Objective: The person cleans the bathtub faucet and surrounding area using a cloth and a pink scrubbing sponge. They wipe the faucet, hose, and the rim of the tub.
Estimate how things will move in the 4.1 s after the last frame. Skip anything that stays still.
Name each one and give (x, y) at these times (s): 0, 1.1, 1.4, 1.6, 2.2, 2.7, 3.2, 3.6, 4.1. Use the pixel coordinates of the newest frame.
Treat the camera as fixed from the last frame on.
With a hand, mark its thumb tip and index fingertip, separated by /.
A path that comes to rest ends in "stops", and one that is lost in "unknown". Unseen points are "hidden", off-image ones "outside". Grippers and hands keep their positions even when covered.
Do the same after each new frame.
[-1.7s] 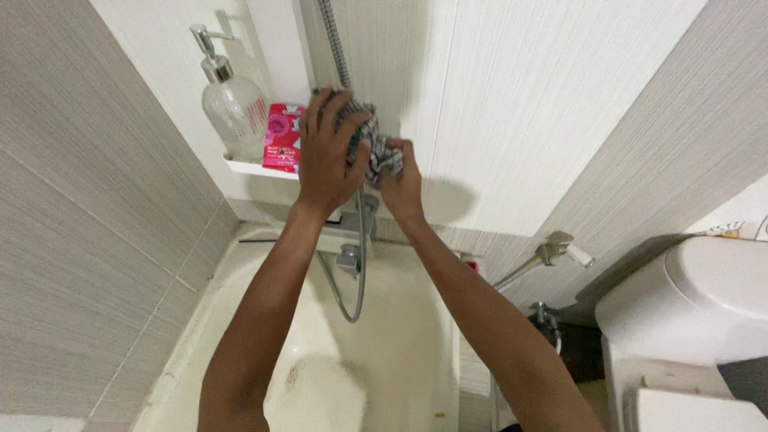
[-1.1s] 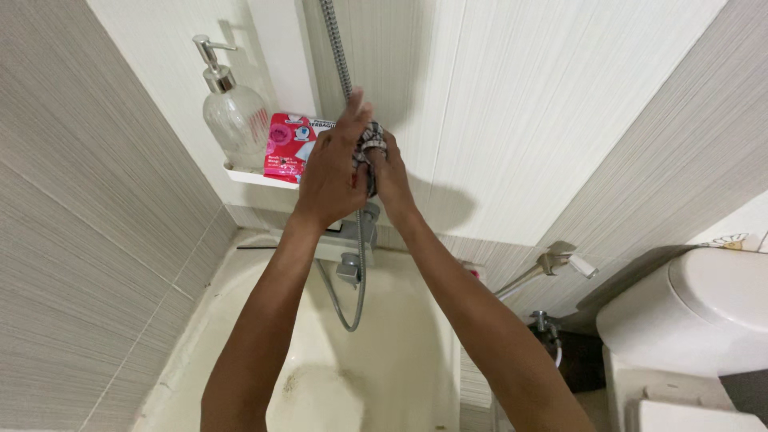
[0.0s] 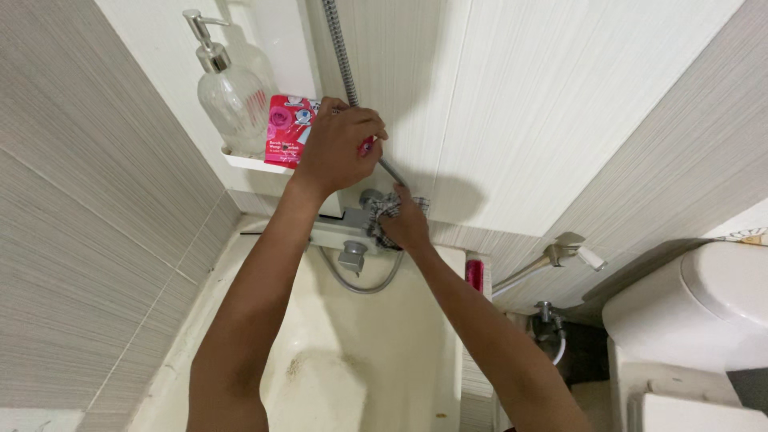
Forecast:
checkered cloth: (391, 214) (363, 226) (367, 231) (389, 226) (369, 219) (312, 210) (310, 206) (326, 212) (305, 206)
metal shower hose: (397, 180) (362, 204) stops
left hand: (376, 143)/(379, 144) (379, 138)/(381, 138) (378, 139)/(382, 134) (384, 190)/(391, 167) (365, 234)/(364, 204) (304, 215)/(290, 194) (298, 212)/(290, 197) (332, 216)/(323, 202) (296, 208)/(274, 190)
right hand: (384, 218)/(398, 184) (365, 245)/(353, 220) (371, 228)/(373, 200) (382, 205)/(380, 199) (384, 206)/(373, 204) (366, 240)/(373, 204) (364, 230)/(371, 216) (365, 232)/(369, 221) (364, 228)/(367, 223)

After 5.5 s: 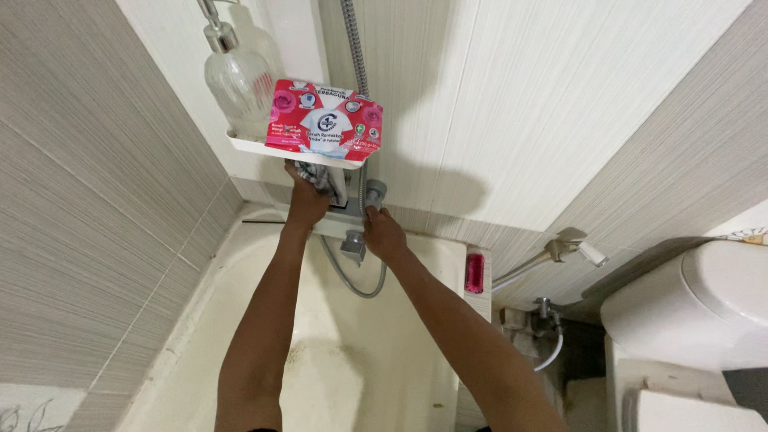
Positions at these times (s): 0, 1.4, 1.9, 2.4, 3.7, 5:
left hand: (327, 189)/(288, 154) (339, 146)/(298, 139) (351, 193)/(315, 166) (339, 156)/(321, 136) (349, 154)/(313, 135) (317, 153)/(312, 141)

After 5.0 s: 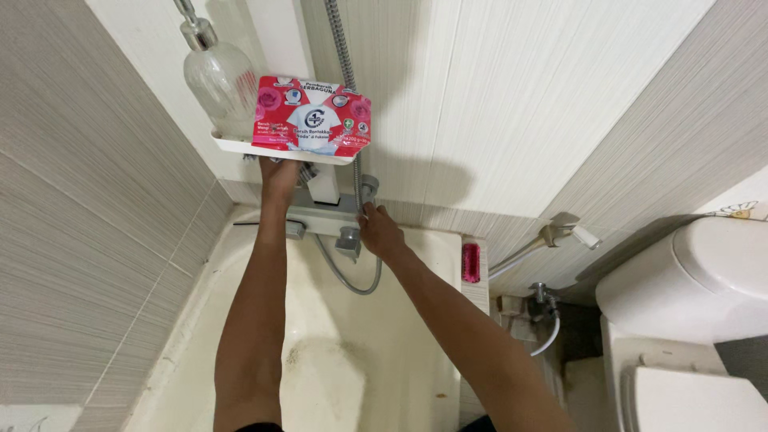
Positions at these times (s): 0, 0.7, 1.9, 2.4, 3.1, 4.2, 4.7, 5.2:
checkered cloth: (296, 169) (304, 181) (298, 177) (305, 177) (314, 177) (324, 174) (313, 180) (298, 173)
left hand: (305, 152)/(299, 139) (317, 197)/(317, 182) (315, 193)/(306, 179) (318, 154)/(313, 151) (338, 188)/(321, 182) (340, 157)/(289, 139) (334, 187)/(286, 167) (329, 161)/(285, 141)

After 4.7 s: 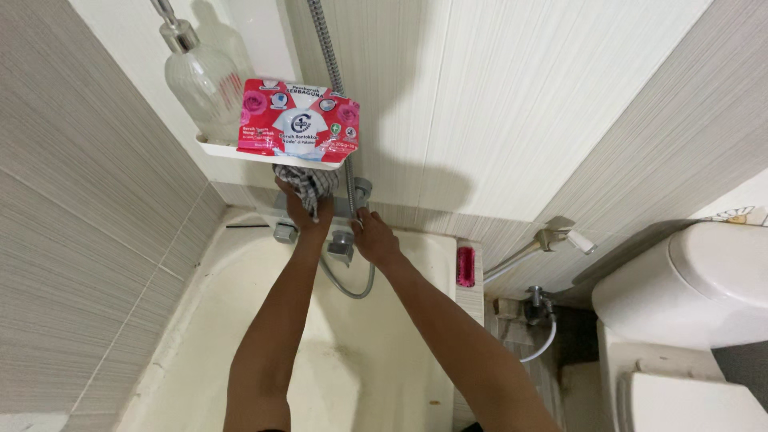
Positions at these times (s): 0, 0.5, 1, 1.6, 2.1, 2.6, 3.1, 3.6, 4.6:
checkered cloth: (307, 185) (292, 178) (308, 189) (308, 189) (296, 179) (301, 185) (266, 173) (287, 183) (297, 183)
left hand: (328, 191)/(280, 172) (323, 166)/(279, 146) (331, 201)/(307, 178) (328, 198)/(306, 180) (326, 170)/(306, 161) (329, 193)/(307, 174) (304, 169)/(294, 159) (310, 195)/(308, 190) (309, 191)/(304, 174)

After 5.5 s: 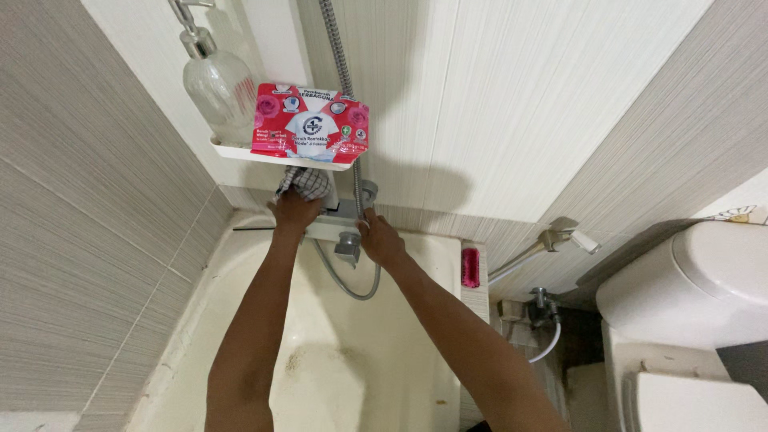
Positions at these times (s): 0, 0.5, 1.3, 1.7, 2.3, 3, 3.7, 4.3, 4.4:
checkered cloth: (305, 184) (279, 182) (258, 192) (252, 211) (290, 186) (286, 190) (351, 194) (372, 187) (374, 196)
metal shower hose: (359, 198) (359, 198) (359, 198) (359, 198) (359, 198) (359, 198) (371, 202) (386, 200) (381, 195)
left hand: (319, 198)/(299, 180) (288, 197)/(271, 198) (261, 199)/(260, 191) (267, 217)/(273, 218) (299, 202)/(285, 193) (316, 208)/(305, 207) (360, 215)/(347, 209) (382, 201)/(371, 178) (386, 206)/(376, 188)
right hand: (359, 223)/(365, 214) (359, 223)/(365, 214) (357, 224)/(362, 215) (357, 224)/(363, 217) (358, 223)/(363, 218) (357, 225)/(361, 214) (371, 222)/(377, 226) (387, 228)/(399, 198) (388, 231)/(392, 204)

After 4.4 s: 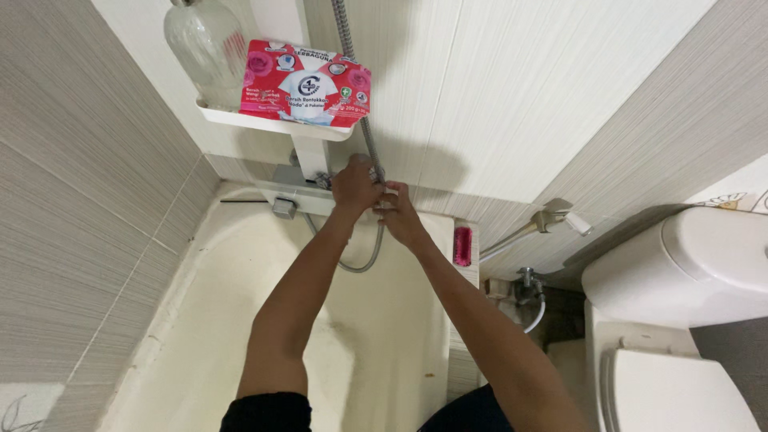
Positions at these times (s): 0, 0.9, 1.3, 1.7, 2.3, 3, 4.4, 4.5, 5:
checkered cloth: (370, 175) (354, 185) (336, 179) (311, 203) (300, 202) (286, 200) (307, 208) (292, 199) (284, 194)
metal shower hose: (379, 172) (374, 178) (337, 178) stops
left hand: (381, 185)/(372, 166) (295, 183)/(288, 172) (293, 190)/(290, 170) (304, 176)/(298, 170) (336, 192)/(329, 172) (263, 192)/(274, 169) (289, 184)/(284, 173) (266, 181)/(261, 171) (334, 197)/(324, 179)
right hand: (383, 211)/(387, 184) (375, 197)/(378, 197) (353, 186)/(352, 166) (326, 213)/(324, 183) (327, 212)/(324, 185) (335, 232)/(326, 169) (327, 234)/(342, 172) (328, 238)/(338, 173) (338, 232)/(344, 173)

